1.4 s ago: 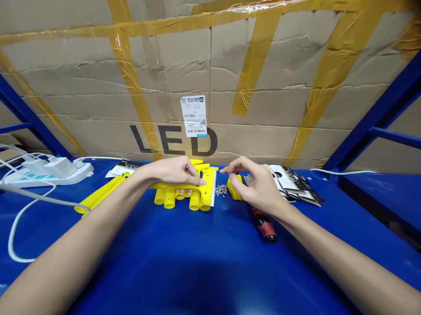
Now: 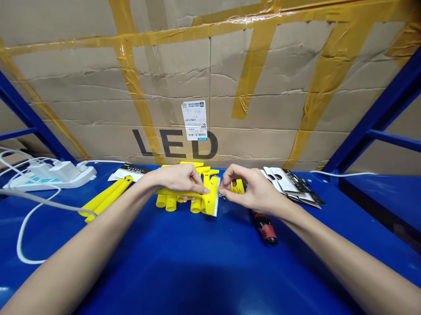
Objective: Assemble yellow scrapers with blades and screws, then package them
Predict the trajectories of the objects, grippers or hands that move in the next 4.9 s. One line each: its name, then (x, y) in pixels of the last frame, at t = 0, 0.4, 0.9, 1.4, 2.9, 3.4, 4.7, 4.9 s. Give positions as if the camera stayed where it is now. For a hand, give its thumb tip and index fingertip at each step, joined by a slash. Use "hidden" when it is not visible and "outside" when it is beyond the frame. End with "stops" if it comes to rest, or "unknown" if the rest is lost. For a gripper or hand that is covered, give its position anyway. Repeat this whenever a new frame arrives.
yellow scraper with blade: (192, 191) (190, 191) (189, 186) (204, 191) (184, 181) (187, 182) (181, 180) (182, 179)
left hand: (210, 193)/(198, 200) (213, 189)/(204, 198) (215, 181)/(204, 193) (223, 191)/(208, 196) (195, 175)/(203, 162) (199, 178)/(205, 166) (197, 172)/(199, 163) (197, 172)/(199, 161)
right hand: (225, 192)/(226, 187) (218, 195)/(220, 198) (224, 194)/(218, 195) (222, 186)/(224, 185) (232, 202)/(233, 208) (226, 181)/(235, 179) (222, 200)/(214, 199) (223, 203)/(219, 208)

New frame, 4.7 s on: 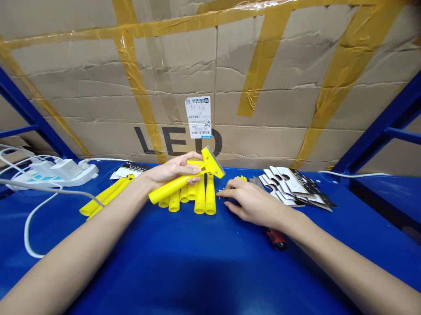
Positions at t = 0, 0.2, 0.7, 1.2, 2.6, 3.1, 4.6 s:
yellow scraper with blade: (185, 180) (186, 179) (196, 190) (198, 194) (199, 186) (198, 187) (215, 206)
red and black screwdriver: (275, 236) (275, 236) (275, 236) (275, 236) (289, 188) (289, 190) (294, 185)
left hand: (202, 172)/(204, 162) (202, 172)/(204, 161) (217, 183)/(219, 171) (220, 191)/(223, 178) (217, 177)/(216, 165) (219, 177)/(217, 166) (238, 187)/(224, 173)
right hand: (227, 201)/(219, 200) (228, 205)/(224, 209) (233, 173)/(243, 171) (232, 178)/(242, 172) (288, 191)/(278, 182) (289, 195)/(278, 185) (314, 180)/(307, 173)

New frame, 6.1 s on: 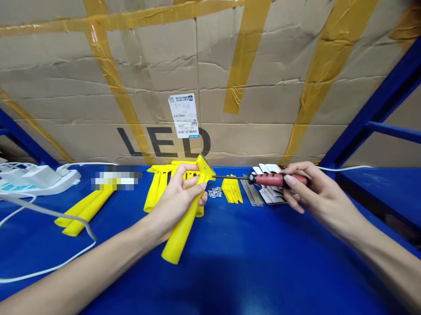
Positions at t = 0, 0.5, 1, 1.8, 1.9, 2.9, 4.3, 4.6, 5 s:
yellow scraper with blade: (189, 210) (194, 212) (192, 210) (196, 209) (193, 208) (196, 213) (196, 219) stops
red and black screwdriver: (266, 179) (266, 184) (267, 179) (268, 183) (265, 183) (283, 177) (279, 182) (274, 175) (274, 175)
left hand: (210, 184)/(200, 172) (215, 185)/(204, 173) (215, 185)/(204, 174) (219, 183)/(205, 171) (217, 181)/(205, 169) (217, 188)/(207, 176) (220, 193)/(210, 179) (221, 188)/(208, 176) (223, 189)/(208, 178)
right hand: (285, 177)/(284, 175) (292, 169)/(285, 176) (287, 179)/(280, 172) (291, 169)/(284, 179) (288, 171)/(280, 177) (294, 176)/(297, 174) (292, 177)/(288, 176) (302, 168)/(294, 170) (298, 169)/(294, 169)

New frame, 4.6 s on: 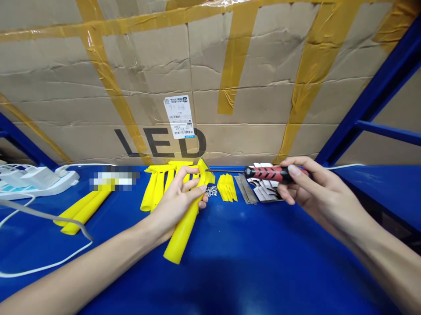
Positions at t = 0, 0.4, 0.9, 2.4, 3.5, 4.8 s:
yellow scraper with blade: (189, 212) (190, 213) (190, 214) (186, 209) (189, 211) (185, 197)
red and black screwdriver: (263, 173) (263, 173) (258, 179) (259, 176) (260, 177) (257, 186)
right hand: (288, 166)/(282, 168) (285, 167)/(283, 167) (287, 164)/(279, 174) (278, 177)/(278, 170) (282, 173)/(275, 173) (265, 179)/(272, 198)

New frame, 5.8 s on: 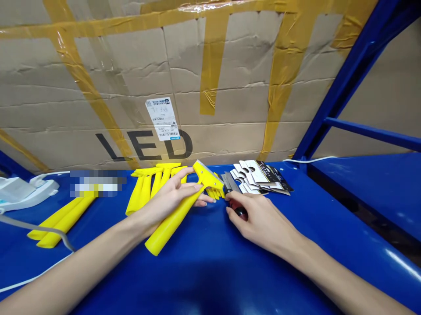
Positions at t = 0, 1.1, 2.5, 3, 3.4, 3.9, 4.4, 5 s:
yellow scraper with blade: (184, 207) (204, 208) (202, 161) (204, 162) (214, 170) (250, 195) (229, 189) (140, 173)
red and black screwdriver: (236, 206) (236, 215) stops
black and white packaging card: (258, 174) (260, 178) (247, 173) (232, 182) (231, 192) (223, 184) (220, 154) (160, 133)
left hand: (205, 182)/(198, 168) (227, 187)/(216, 170) (196, 157)/(196, 145) (200, 159)/(200, 141) (208, 163)/(206, 143) (203, 151)/(220, 150) (176, 145)/(195, 149) (137, 180)/(145, 186)
right hand: (229, 207)/(228, 209) (271, 190)/(250, 177) (248, 173)/(260, 184) (263, 162)/(240, 174) (244, 187)/(248, 171) (242, 193)/(244, 162) (222, 158)/(226, 146) (160, 132)/(170, 128)

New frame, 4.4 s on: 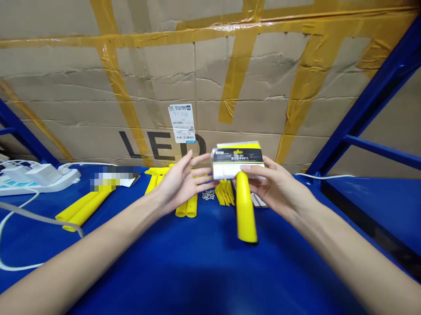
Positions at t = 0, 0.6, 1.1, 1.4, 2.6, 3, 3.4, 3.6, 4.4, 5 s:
yellow scraper with blade: (244, 197) (162, 172) (110, 189) (77, 191) (108, 203) (113, 205) (107, 216) (106, 223) (116, 201) (108, 204)
black and white packaging card: (237, 162) (183, 137) (134, 152) (111, 158) (123, 177) (119, 178) (118, 187) (117, 194) (122, 177) (126, 178)
yellow scraper with card sleeve: (91, 207) (91, 207) (91, 207) (91, 207) (91, 207) (89, 216) (83, 204) (76, 202) (88, 206) (87, 220)
left hand: (197, 149)/(212, 154) (160, 178)/(166, 184) (131, 158)/(138, 169) (107, 163)/(102, 180) (113, 200)/(106, 186) (106, 197)/(106, 191) (97, 191)/(95, 187) (93, 188)/(90, 187) (110, 186)/(105, 184) (119, 194)/(112, 180)
right hand: (241, 166)/(244, 154) (185, 136)/(193, 133) (141, 151)/(154, 143) (113, 160)/(118, 158) (131, 175)/(130, 168) (128, 189)/(121, 173) (124, 197)/(120, 186) (122, 203)/(117, 191) (132, 184)/(135, 177) (141, 182)/(147, 184)

